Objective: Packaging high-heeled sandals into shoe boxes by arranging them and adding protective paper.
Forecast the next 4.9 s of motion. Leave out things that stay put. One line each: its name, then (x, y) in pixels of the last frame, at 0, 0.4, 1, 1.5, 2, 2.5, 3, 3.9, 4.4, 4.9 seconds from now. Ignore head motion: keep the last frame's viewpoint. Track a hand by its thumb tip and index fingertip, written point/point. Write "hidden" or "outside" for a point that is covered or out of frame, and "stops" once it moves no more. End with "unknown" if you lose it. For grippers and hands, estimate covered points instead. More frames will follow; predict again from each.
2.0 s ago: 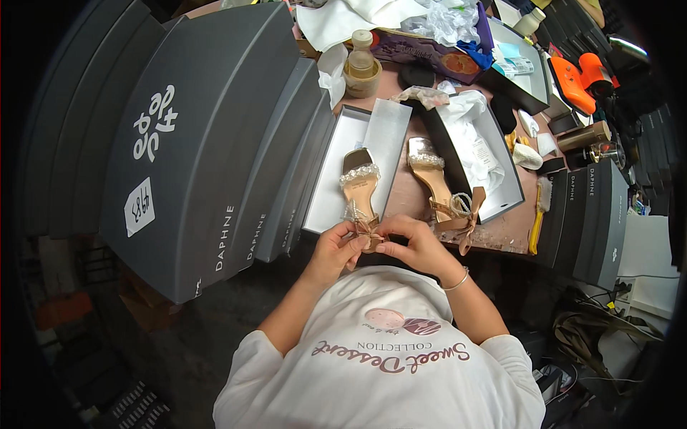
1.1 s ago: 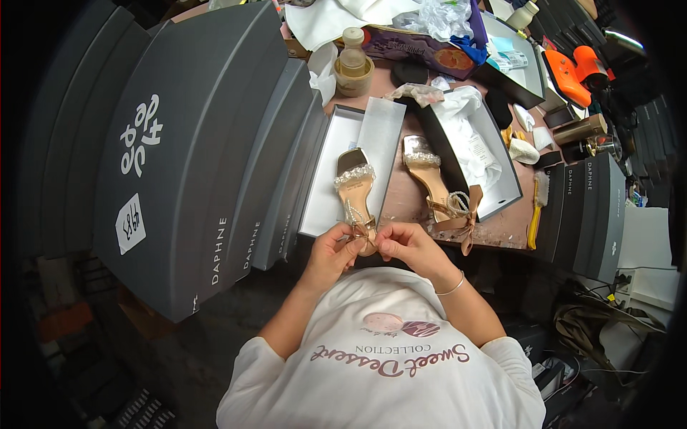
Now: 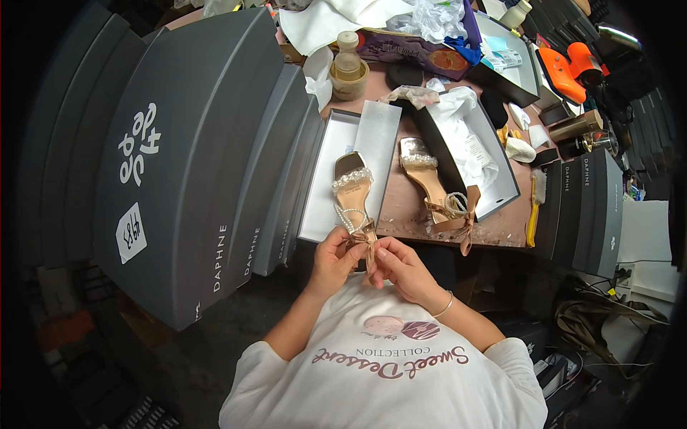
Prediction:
left hand: (363, 247)/(362, 235) (366, 250)/(366, 240) (355, 242)/(356, 232) (357, 242)/(358, 236) (362, 238)/(359, 235) (367, 238)/(366, 236) (363, 224)/(367, 228) (346, 261)/(356, 256) (323, 300)/(323, 284) (349, 317)/(347, 314)
right hand: (380, 250)/(374, 260) (375, 249)/(377, 258) (384, 260)/(381, 264) (372, 254)/(371, 263) (367, 260)/(364, 262) (382, 227)/(373, 234) (375, 237)/(368, 235) (392, 257)/(386, 251) (374, 295)/(373, 291) (346, 309)/(351, 308)

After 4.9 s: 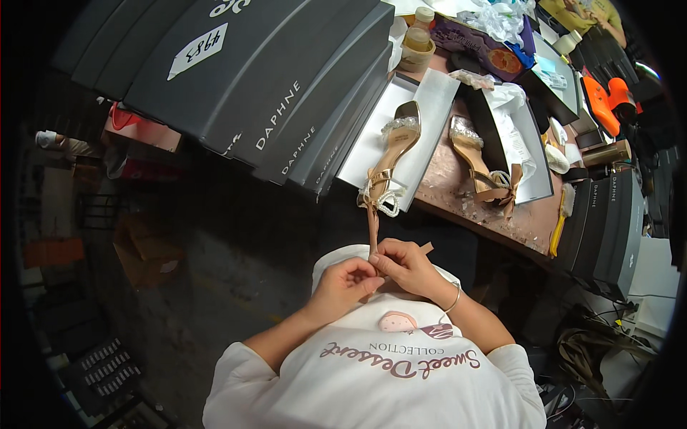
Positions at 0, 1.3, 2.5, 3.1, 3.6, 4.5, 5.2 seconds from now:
left hand: (371, 272)/(369, 269) (366, 225)/(372, 238) (365, 223)/(368, 224) (368, 221)/(375, 228) (372, 212)/(375, 220) (381, 207)/(383, 216) (358, 226)/(360, 224)
right hand: (372, 261)/(375, 264) (368, 292)/(371, 294) (381, 232)/(383, 230) (379, 239)/(387, 232) (448, 243)/(449, 220) (395, 223)/(394, 223) (416, 228)/(417, 242)

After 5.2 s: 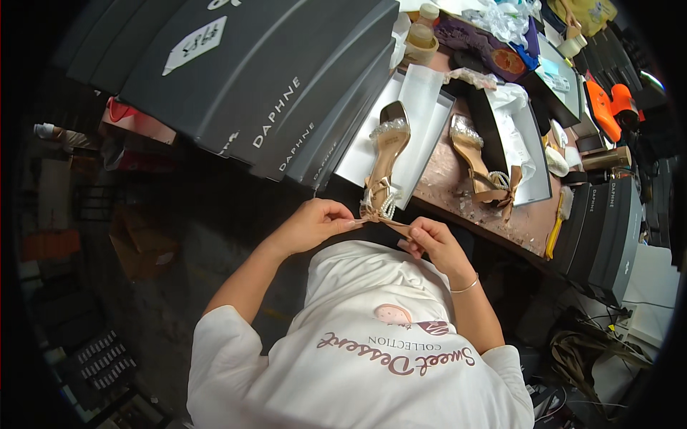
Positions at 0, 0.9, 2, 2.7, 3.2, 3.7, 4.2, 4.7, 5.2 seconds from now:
gold high-heeled sandal with pearl straps and ribbon: (389, 150) (405, 149) (403, 139) (413, 143) stops
left hand: (355, 222)/(357, 219) (399, 205)/(402, 207) (446, 216)/(458, 198) (447, 192)/(448, 192) (445, 182)/(446, 192) (443, 179)/(447, 191) (445, 185)/(449, 183) (436, 184)/(446, 181) (432, 189)/(445, 179)
right hand: (414, 226)/(414, 239) (471, 193)/(465, 203) (458, 232)/(455, 227) (451, 189)/(446, 184) (453, 180)/(451, 179) (448, 183)/(449, 179) (464, 178)/(466, 179) (446, 200)/(451, 190) (441, 201)/(446, 191)

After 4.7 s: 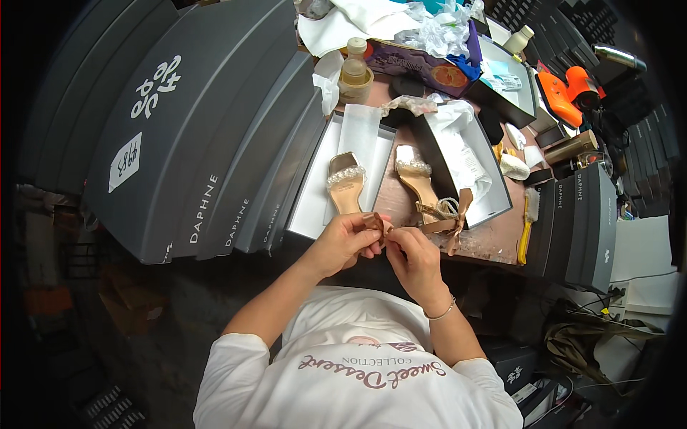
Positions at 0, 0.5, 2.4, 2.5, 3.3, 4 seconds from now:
gold high-heeled sandal with pearl straps and ribbon: (346, 192) (347, 192) (351, 202) (350, 201) (374, 176) (337, 178)
left hand: (379, 229)/(390, 223) (375, 234)/(388, 221) (353, 261)/(350, 230) (344, 257)/(339, 227) (368, 197)/(374, 186) (323, 197)/(319, 182)
right hand: (390, 243)/(392, 234) (386, 245)/(387, 235) (411, 220)/(413, 213) (410, 226)/(419, 211) (368, 254)/(384, 217) (502, 192)/(515, 178)

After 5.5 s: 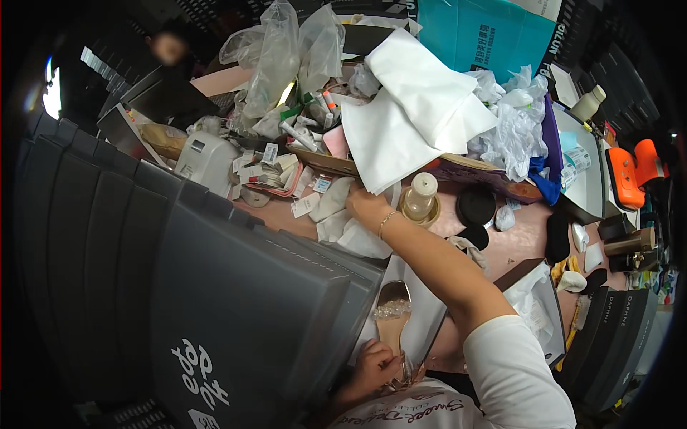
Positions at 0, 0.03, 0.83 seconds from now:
white cloth: (335, 198) (333, 198) (383, 153)
left hand: (398, 359)/(388, 362) (399, 359)/(389, 362) (374, 358)/(375, 350)
right hand: (355, 206)/(356, 205) (354, 205)/(356, 203) (396, 188)/(397, 184)

